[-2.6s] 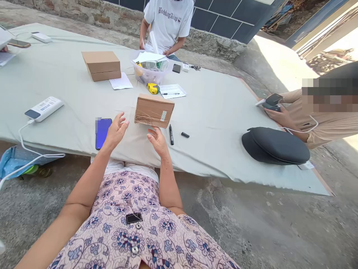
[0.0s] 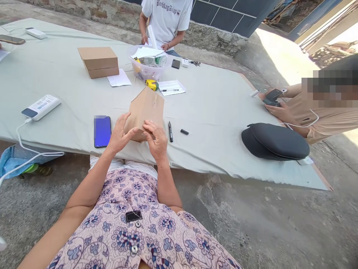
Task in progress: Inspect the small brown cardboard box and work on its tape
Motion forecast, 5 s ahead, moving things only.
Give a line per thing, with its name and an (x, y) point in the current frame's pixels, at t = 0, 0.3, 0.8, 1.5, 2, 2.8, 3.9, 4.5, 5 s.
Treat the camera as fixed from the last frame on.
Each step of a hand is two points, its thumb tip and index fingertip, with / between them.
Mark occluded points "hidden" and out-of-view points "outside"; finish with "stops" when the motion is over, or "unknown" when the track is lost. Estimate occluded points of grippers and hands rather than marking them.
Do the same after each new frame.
small taped brown cardboard box: (146, 114) (146, 113) (143, 118) (146, 122) (148, 119) (143, 122) (139, 119) stops
left hand: (137, 128)/(132, 113) (138, 126)/(135, 112) (131, 124)/(129, 114) (127, 121)/(127, 116) (148, 142)/(143, 127) (123, 126)/(128, 118) (122, 121)/(122, 116) stops
right hand: (144, 132)/(141, 126) (144, 133)/(138, 131) (152, 132)/(153, 129) (139, 141)/(149, 126) (144, 135)/(148, 126) (170, 129)/(169, 127) (158, 135)/(156, 135) (152, 132)/(164, 121) (154, 131)/(164, 119)

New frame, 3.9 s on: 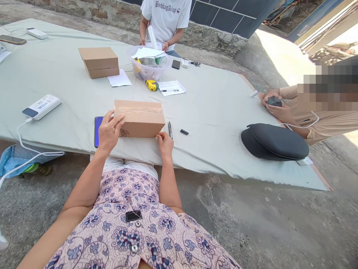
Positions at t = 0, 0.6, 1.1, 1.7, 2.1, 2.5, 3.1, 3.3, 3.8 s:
small taped brown cardboard box: (139, 119) (139, 118) (139, 118) (141, 124) (142, 124) (142, 129) (144, 130) stops
left hand: (123, 121)/(123, 116) (122, 122)/(124, 117) (123, 123)/(124, 118) (121, 125)/(123, 120) (120, 126)/(122, 121) (121, 127)/(124, 121) (128, 125)/(118, 111) (127, 125)/(120, 117) (140, 130)/(124, 122)
right hand: (158, 135)/(156, 135) (152, 132)/(164, 122) (154, 131)/(164, 120) (162, 129)/(166, 118) (163, 128)/(167, 116) (168, 127)/(166, 125) (173, 128)/(170, 126) (171, 128)/(168, 127) (147, 130)/(157, 127)

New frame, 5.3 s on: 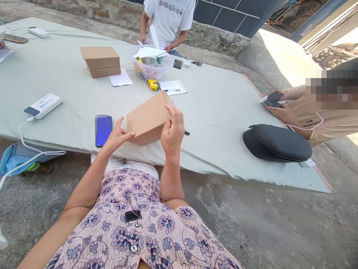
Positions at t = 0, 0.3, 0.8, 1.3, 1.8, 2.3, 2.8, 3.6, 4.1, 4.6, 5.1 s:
small taped brown cardboard box: (149, 120) (150, 115) (146, 109) (147, 110) (146, 110) (145, 109) (146, 109) (159, 121) stops
left hand: (134, 134)/(122, 117) (147, 144)/(135, 128) (138, 113)/(119, 95) (147, 103)/(129, 98) (135, 94)/(128, 100) (134, 95)/(131, 93) (131, 102)/(133, 98) (148, 122)/(138, 100) (140, 104)/(139, 108) (134, 99)/(141, 111) (133, 95)/(139, 108)
right hand: (169, 120)/(163, 106) (153, 106)/(148, 97) (160, 104)/(152, 99) (161, 104)/(156, 96) (156, 105)/(151, 101) (152, 108)/(150, 103) (154, 121)/(167, 107) (177, 119)/(180, 114) (176, 118)/(178, 112) stops

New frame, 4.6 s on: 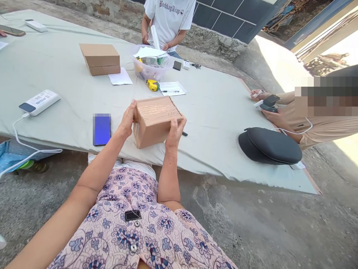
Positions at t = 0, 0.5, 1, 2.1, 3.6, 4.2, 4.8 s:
small taped brown cardboard box: (157, 120) (157, 120) (157, 120) (157, 119) (143, 124) (141, 123) (142, 119)
left hand: (134, 98)/(140, 110) (134, 94)/(138, 107) (135, 120)/(137, 124) (138, 123)/(137, 115) (151, 131)/(153, 124) (130, 125)/(133, 122) (127, 116)/(124, 109)
right hand: (175, 118)/(177, 113) (174, 118)/(175, 113) (175, 119)/(176, 113) (174, 120)/(176, 114) (161, 129)/(164, 125) (160, 128)/(160, 125) (162, 128)/(160, 125)

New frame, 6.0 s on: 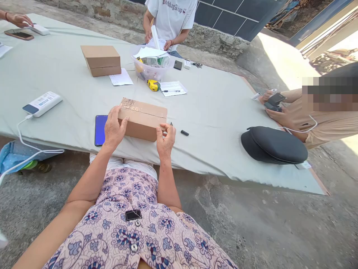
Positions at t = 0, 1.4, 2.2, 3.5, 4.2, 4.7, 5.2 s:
small taped brown cardboard box: (143, 120) (146, 120) (143, 117) (159, 118) (172, 127) (172, 126) (154, 125)
left hand: (128, 116)/(122, 106) (125, 120)/(119, 117) (127, 116)/(122, 115) (145, 132)/(152, 128) (155, 145)/(161, 148) (147, 137)/(156, 141) (133, 125)/(142, 117)
right hand: (158, 127)/(160, 126) (172, 127)/(170, 126) (165, 129)/(165, 129) (156, 131)/(164, 125) (178, 132)/(197, 117) (192, 131)/(197, 128) (169, 128)/(175, 125)

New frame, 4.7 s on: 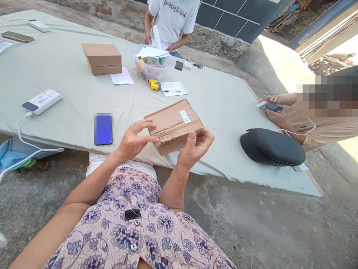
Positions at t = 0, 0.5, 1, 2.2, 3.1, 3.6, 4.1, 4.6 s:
small taped brown cardboard box: (173, 126) (155, 124) (150, 119) (149, 115) (149, 115) (147, 114) (132, 106) (137, 112)
left hand: (148, 136)/(157, 141) (134, 124)/(143, 117) (141, 123)/(140, 116) (139, 116)/(138, 113) (137, 115)/(137, 113) (131, 113)/(137, 110) (109, 107)/(112, 103) (111, 116)/(109, 114)
right hand: (193, 132)/(198, 129) (170, 128)/(176, 125) (154, 125)/(167, 115) (161, 119)/(159, 115) (160, 119)/(158, 115) (162, 123)/(166, 112) (154, 127)/(154, 120) (147, 129)/(163, 113)

